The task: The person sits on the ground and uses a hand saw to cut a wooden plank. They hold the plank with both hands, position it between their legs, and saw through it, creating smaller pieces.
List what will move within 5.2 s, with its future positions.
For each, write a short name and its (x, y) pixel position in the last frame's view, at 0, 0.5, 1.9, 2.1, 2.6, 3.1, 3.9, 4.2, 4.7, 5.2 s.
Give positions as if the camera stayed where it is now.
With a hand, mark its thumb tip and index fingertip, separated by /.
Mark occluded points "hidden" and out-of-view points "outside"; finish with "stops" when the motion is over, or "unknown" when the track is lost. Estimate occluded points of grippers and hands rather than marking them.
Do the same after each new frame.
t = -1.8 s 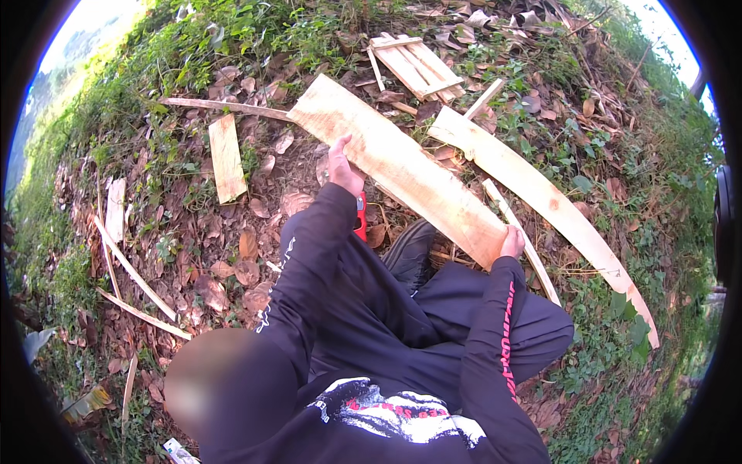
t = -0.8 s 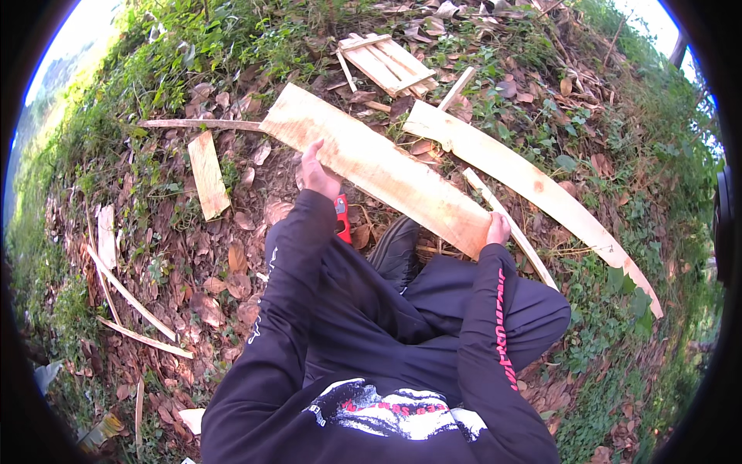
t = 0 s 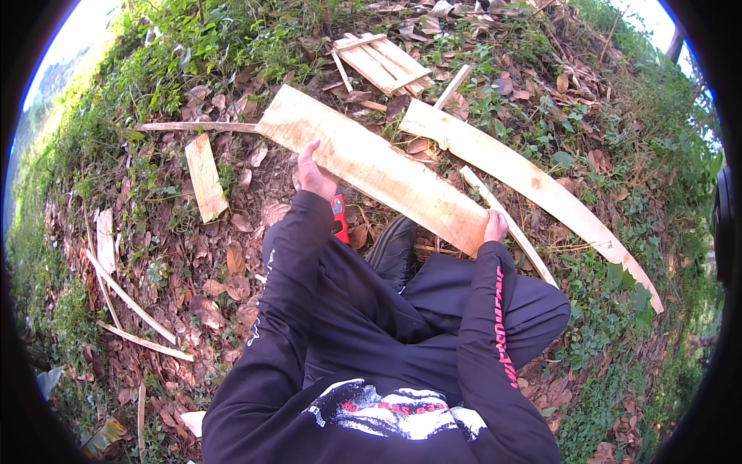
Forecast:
narrow wooden strip with a brown side: (512, 226) (512, 226) (512, 226) (512, 226) (512, 226) (512, 226) (552, 152) (621, 178) (584, 193) (619, 211)
left hand: (316, 141)/(328, 133) (317, 141)/(327, 133) (323, 145)/(327, 141) (325, 145)/(329, 141) (333, 147)/(337, 143) (331, 147)/(334, 143) (332, 148)/(334, 147) (335, 147)/(336, 147) stops
right hand: (491, 210)/(487, 211) (491, 209)/(487, 211) (469, 210)/(468, 220) (469, 211)/(468, 220) (472, 216)/(474, 224) (621, 175)/(611, 181) (547, 183)/(556, 173) (615, 180)/(617, 166) (584, 196)/(587, 181) (616, 217)/(614, 200)

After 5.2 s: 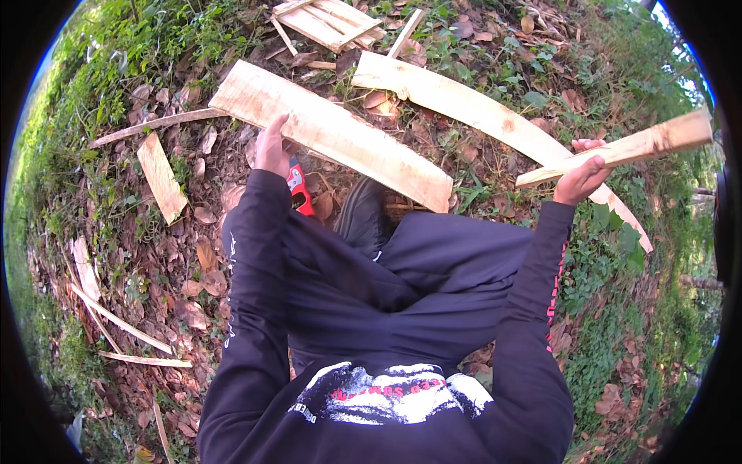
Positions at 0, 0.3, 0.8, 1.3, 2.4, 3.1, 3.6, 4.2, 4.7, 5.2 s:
narrow wooden strip with a brown side: (609, 154) (573, 136) (562, 128) stops
right hand: (604, 160)/(599, 141) (565, 139)/(558, 134) (554, 135)/(548, 127) (542, 136)/(544, 129) stops

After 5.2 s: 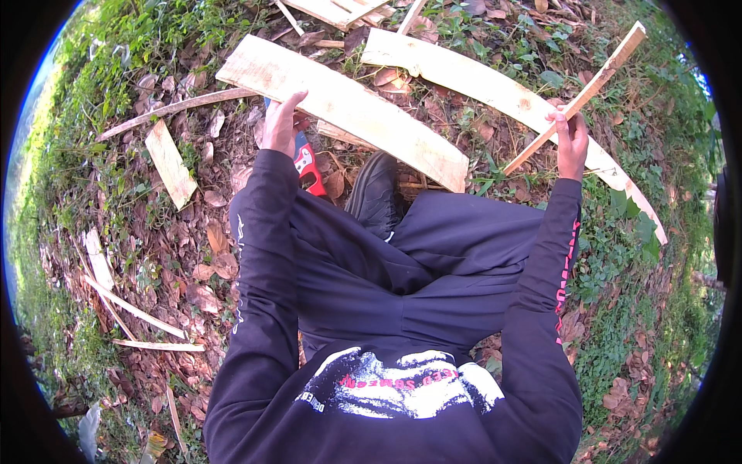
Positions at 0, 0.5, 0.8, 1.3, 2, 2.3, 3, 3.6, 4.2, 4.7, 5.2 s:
wide pale wooden plank: (347, 108) (347, 107) (347, 107) (346, 107) (347, 107) (347, 108) (352, 102) (349, 105) (366, 126) stops
narrow wooden strip with a brown side: (576, 104) (577, 104) (577, 104) (576, 103) (576, 103) (571, 102) (585, 102) (581, 101) (480, 78) (400, 120) (403, 116)
left hand: (303, 92)/(298, 89) (303, 92)/(299, 88) (303, 92)/(299, 88) (303, 92)/(298, 88) (303, 91)/(299, 88) (303, 92)/(298, 88) (300, 94)/(296, 90) (295, 93)/(299, 96) (342, 107)/(338, 92) (390, 126)/(398, 134) (328, 101)/(338, 104)
right hand: (560, 114)/(558, 109) (560, 114)/(558, 109) (559, 114)/(558, 108) (559, 114)/(558, 108) (560, 114)/(559, 108) (552, 123)/(554, 112) (558, 117)/(566, 117) (564, 119)/(561, 119) (504, 119)/(495, 118) (437, 148)/(439, 137) (545, 130)/(538, 128)

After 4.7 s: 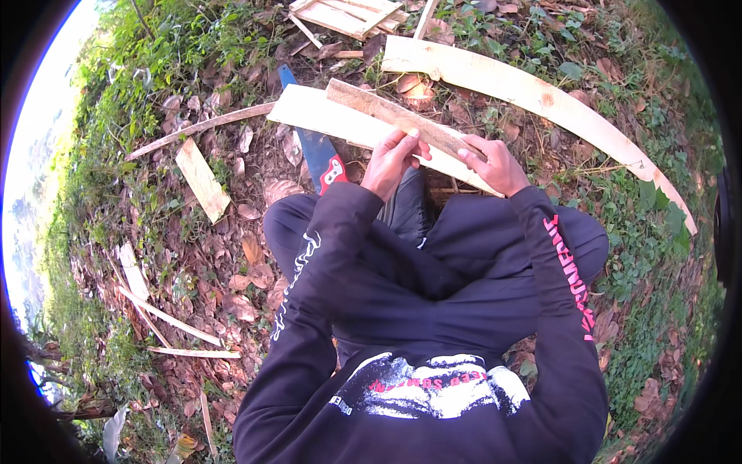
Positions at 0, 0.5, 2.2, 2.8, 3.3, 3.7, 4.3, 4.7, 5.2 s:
narrow wooden strip with a brown side: (423, 126) (426, 122) (413, 116) (418, 118) (412, 118) (409, 118) (419, 131) (412, 129) (411, 129)
left hand: (414, 134)/(422, 140) (351, 113)/(361, 116) (349, 120)/(350, 116) (342, 120)/(344, 117) (348, 118)/(350, 112) (349, 118)/(352, 112) (373, 123)/(374, 122) (391, 129)/(393, 127) (393, 128)/(392, 126)
right hand: (463, 152)/(464, 141) (569, 125)/(562, 123) (580, 138)/(558, 137) (593, 145)/(554, 132) (593, 144)/(556, 131) (593, 143)/(557, 132) (518, 130)/(519, 128) (457, 149)/(458, 146) (455, 151)/(459, 148)

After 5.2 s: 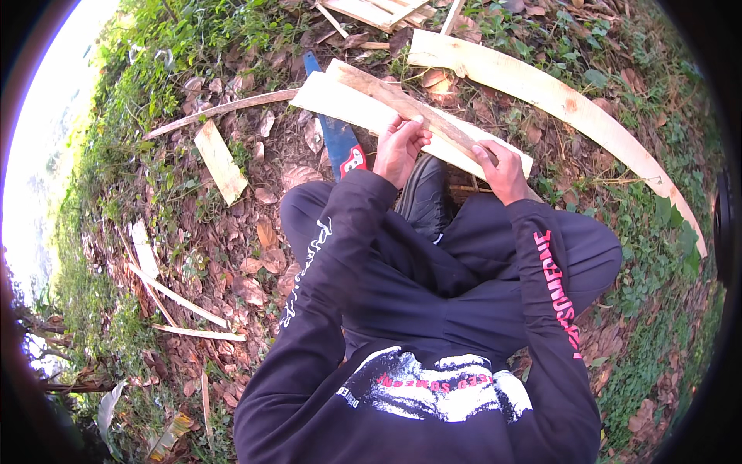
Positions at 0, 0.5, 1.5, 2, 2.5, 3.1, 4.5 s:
narrow wooden strip with a brown side: (435, 123) (434, 123) (435, 124) (434, 123) (434, 123) (434, 123) (431, 105)
left hand: (418, 121)/(416, 119) (415, 122)/(415, 119) (415, 123)/(412, 121) (416, 123)/(412, 121) (416, 123)/(411, 121) (416, 123)/(411, 120) (360, 101)/(362, 99)
right hand: (478, 149)/(481, 146) (476, 149)/(480, 146) (475, 150)/(478, 149) (475, 150)/(479, 148) (475, 150)/(479, 148) (475, 150)/(479, 148) (587, 147)/(578, 142)

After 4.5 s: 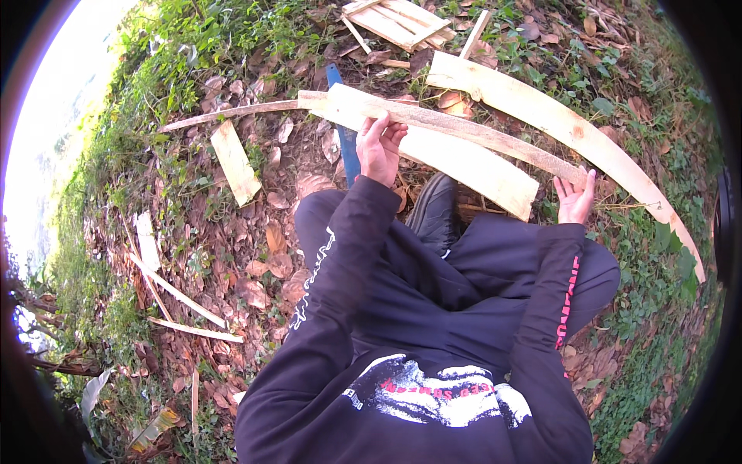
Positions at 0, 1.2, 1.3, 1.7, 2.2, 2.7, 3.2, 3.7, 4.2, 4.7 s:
narrow wooden strip with a brown side: (450, 125) (455, 144) (463, 143) (464, 146) (465, 146) (460, 145) (457, 145) (456, 145) (456, 144) (452, 140)
left hand: (384, 116)/(386, 114) (426, 147)/(391, 102) (434, 146)/(399, 100) (424, 146)/(394, 102) (424, 147)/(394, 104) (426, 147)/(395, 112) unknown
right hand: (592, 174)/(585, 169) (584, 183)/(574, 183) (584, 186)/(580, 191) (519, 169)/(552, 154) (514, 174)/(549, 156) (513, 175)/(543, 163) (512, 174)/(539, 167) (512, 175)/(540, 166) (517, 160)/(518, 138) (435, 147)/(476, 125)

